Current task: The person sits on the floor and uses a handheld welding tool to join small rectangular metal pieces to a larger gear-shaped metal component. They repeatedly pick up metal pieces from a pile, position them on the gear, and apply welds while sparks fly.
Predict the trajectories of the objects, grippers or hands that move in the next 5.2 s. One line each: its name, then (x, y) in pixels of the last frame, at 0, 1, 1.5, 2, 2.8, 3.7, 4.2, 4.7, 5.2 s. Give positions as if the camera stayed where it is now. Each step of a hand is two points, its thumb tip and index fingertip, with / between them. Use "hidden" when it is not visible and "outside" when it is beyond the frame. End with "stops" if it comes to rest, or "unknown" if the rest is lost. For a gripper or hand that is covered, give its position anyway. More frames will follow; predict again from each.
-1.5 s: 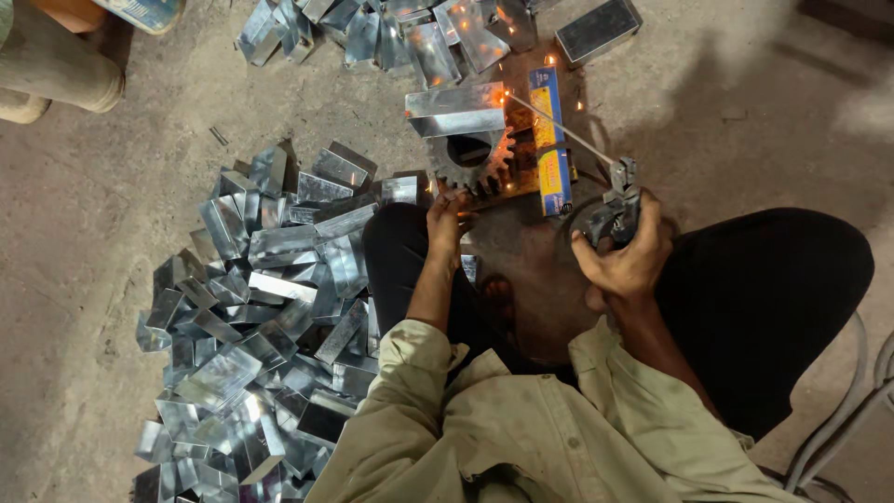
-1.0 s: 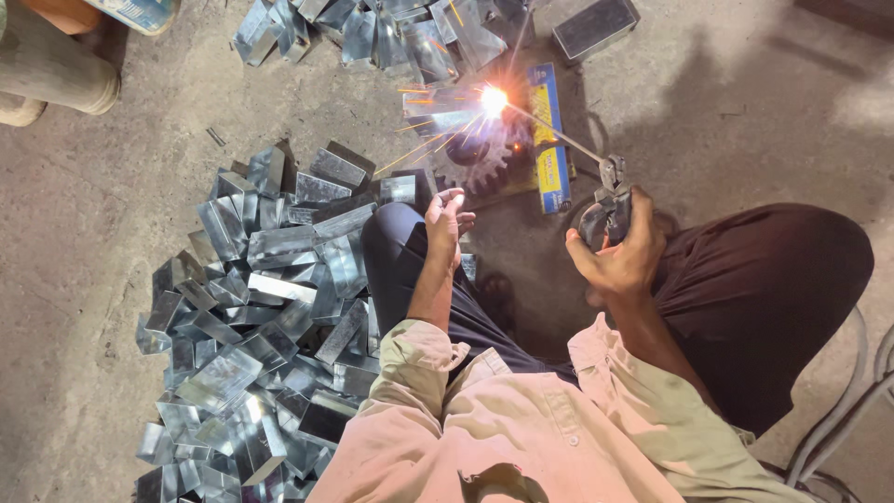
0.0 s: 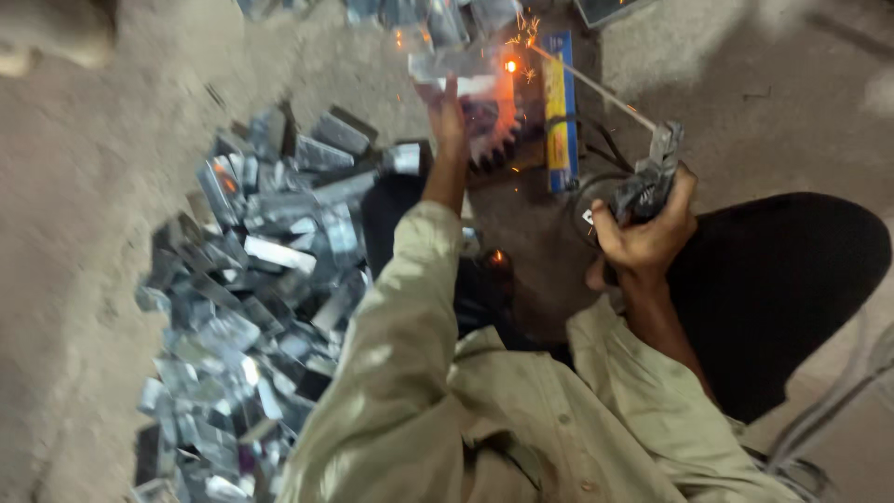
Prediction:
welding electrode holder with rod: (651, 179) (658, 184) (640, 193) (635, 195) (636, 194) (666, 193) (674, 192) (658, 191) (628, 202)
rectangular sheet metal box: (454, 70) (462, 83) (470, 97) (466, 110) (466, 110) (466, 110) (478, 103) (458, 94) (454, 100)
left hand: (453, 87)/(457, 96) (470, 84)/(470, 70) (465, 110)/(468, 79) (485, 204)/(489, 180) (490, 189)/(491, 178) (485, 164)/(473, 140) (480, 124)/(467, 91) (460, 89)/(442, 88) (446, 118)/(444, 122)
right hand: (602, 201)/(659, 168) (608, 202)/(661, 172) (596, 217)/(651, 179) (593, 224)/(646, 184) (593, 223)/(643, 184) (612, 213)/(670, 184) (620, 212)/(678, 182) (612, 214)/(669, 179) (589, 227)/(635, 186)

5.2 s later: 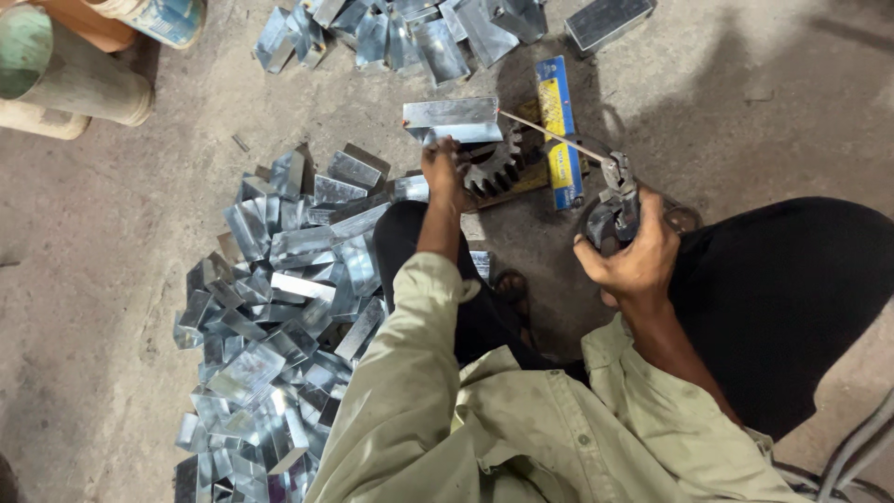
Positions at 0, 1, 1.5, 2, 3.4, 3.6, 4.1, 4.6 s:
welding electrode holder with rod: (619, 205) (621, 204) (618, 202) (662, 192) (599, 211) (599, 209) (607, 206) (605, 206)
left hand: (448, 137)/(446, 141) (534, 273)/(531, 257) (534, 273)/(531, 258) (533, 273)/(531, 258) (529, 276)/(532, 253) (532, 275)/(533, 257) stops
right hand: (583, 232)/(624, 189) (587, 233)/(630, 190) (584, 231)/(624, 190) (625, 206)/(654, 191) (569, 239)/(614, 186) (569, 238)/(612, 185) (573, 237)/(629, 184) (575, 235)/(621, 185)

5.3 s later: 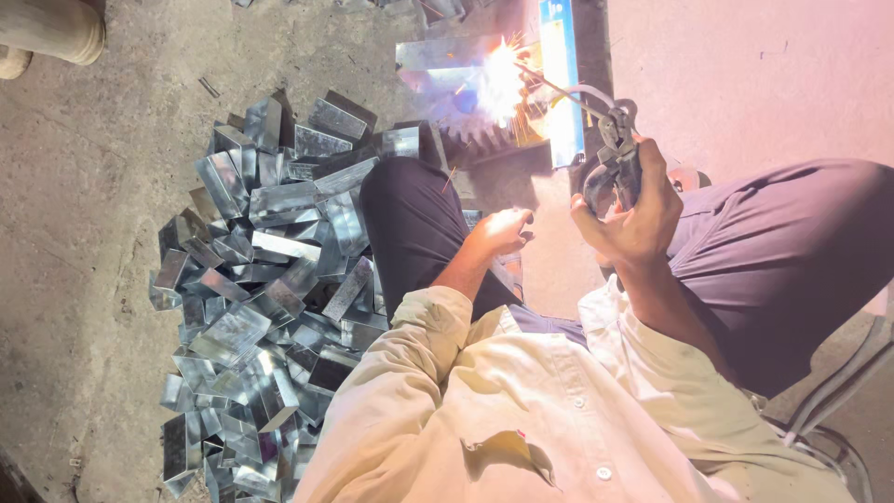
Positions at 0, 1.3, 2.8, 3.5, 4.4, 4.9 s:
welding electrode holder with rod: (616, 158) (696, 147) (606, 142) (630, 152) (616, 161) (623, 160)
rectangular sheet metal box: (446, 66) outside hidden hidden hidden hidden
left hand: (528, 239)/(527, 222) outside (382, 233)/(374, 227) (465, 108)/(445, 57) (472, 97)/(443, 57) (404, 92)/(394, 83)
right hand: (580, 194)/(633, 139) (638, 172)/(722, 129) (569, 168)/(623, 120) (584, 178)/(651, 128) (580, 187)/(640, 133) (581, 188)/(646, 132)

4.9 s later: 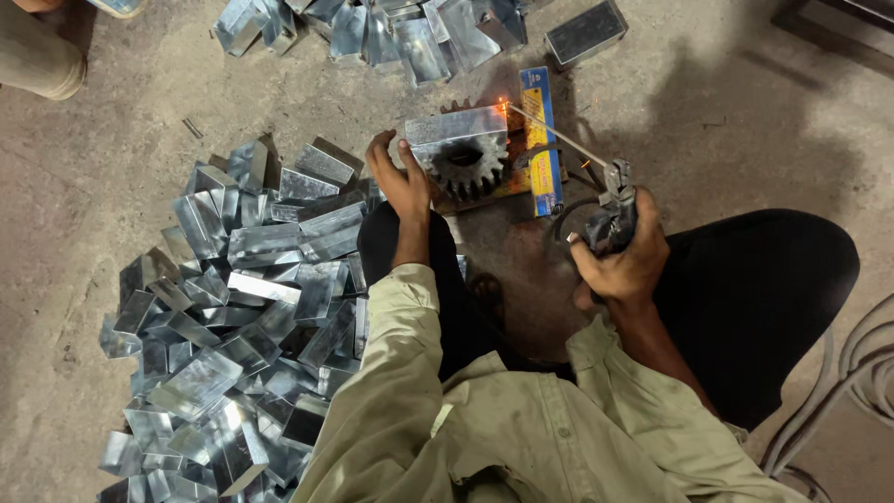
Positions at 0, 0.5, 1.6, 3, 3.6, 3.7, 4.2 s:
welding electrode holder with rod: (616, 212) (611, 211) (645, 200) (608, 221) (634, 210) (637, 206) (611, 216)
rectangular sheet metal box: (455, 133) (455, 133) (455, 133) hidden (465, 125) (450, 66) (451, 109)
left hand: (404, 142)/(394, 133) (400, 142)/(394, 133) (416, 146)/(410, 135) (409, 145)/(399, 134) (468, 137)/(452, 105) (459, 110)/(437, 94) (449, 110)/(441, 110)
right hand: (576, 237)/(637, 189) (575, 236)/(630, 187) (603, 229)/(654, 190) (570, 236)/(611, 196) (590, 229)/(657, 186) (593, 229)/(661, 186) (577, 236)/(635, 188)

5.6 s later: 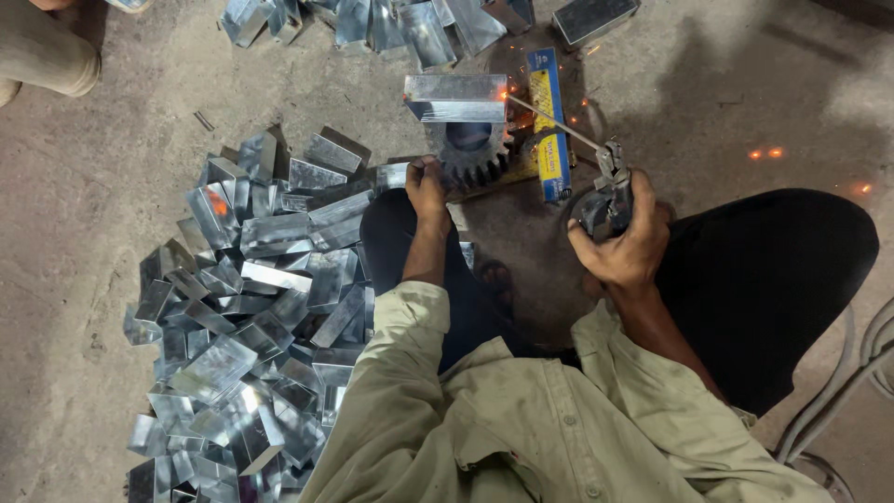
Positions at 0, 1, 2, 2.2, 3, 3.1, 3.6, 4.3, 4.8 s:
welding electrode holder with rod: (610, 193) (636, 185) (652, 185) (644, 188) (616, 180) (626, 183) (621, 176) (644, 172) (640, 170)
rectangular sheet metal box: (455, 98) (455, 98) (464, 103) (463, 95) (472, 90) stops
left hand: (434, 162)/(433, 161) (438, 126)/(445, 133) (487, 113)/(493, 88) (486, 87)/(492, 54) (456, 171)/(450, 150) (456, 167)/(451, 147) (457, 166)/(454, 146) (456, 165)/(450, 144) (456, 168)/(445, 137)
right hand: (577, 220)/(631, 168) (588, 209)/(655, 161) (605, 206)/(669, 161) (601, 208)/(667, 163) (577, 201)/(629, 159) (582, 200)/(642, 157) (583, 198)/(641, 152) (596, 195)/(653, 156) (595, 194)/(662, 149)

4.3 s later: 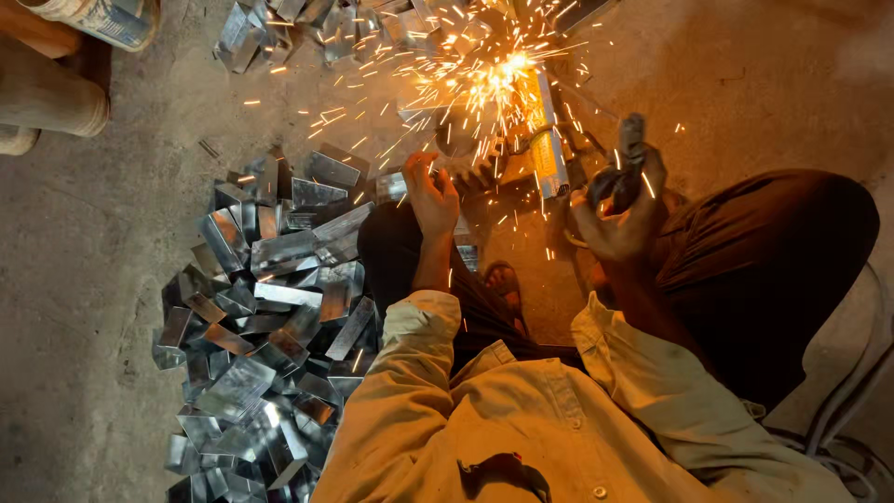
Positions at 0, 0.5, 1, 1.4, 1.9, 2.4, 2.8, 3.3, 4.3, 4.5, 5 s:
welding electrode holder with rod: (624, 168) (620, 166) (617, 166) (616, 163) (649, 157) (657, 158) (660, 165) (605, 187) (628, 183) stops
rectangular sheet metal box: (444, 102) (444, 102) (444, 102) (444, 102) (444, 102) (450, 63) (411, 66) (449, 109) stops
left hand: (443, 173)/(434, 153) (443, 176)/(428, 146) (442, 175)/(429, 151) (443, 171)/(430, 150) (440, 139)/(411, 105) (439, 95)/(438, 61) (427, 97)/(411, 78) (444, 105)/(437, 107) (435, 176)/(438, 182) stops
right hand: (579, 194)/(631, 150) (578, 193)/(640, 143) (576, 193)/(634, 141) (574, 193)/(628, 143) (598, 178)/(666, 141) (606, 179)/(677, 141) (610, 184)/(683, 142) (571, 212)/(627, 160) (587, 218)/(648, 161) (588, 216)/(648, 160) (586, 217)/(639, 160)

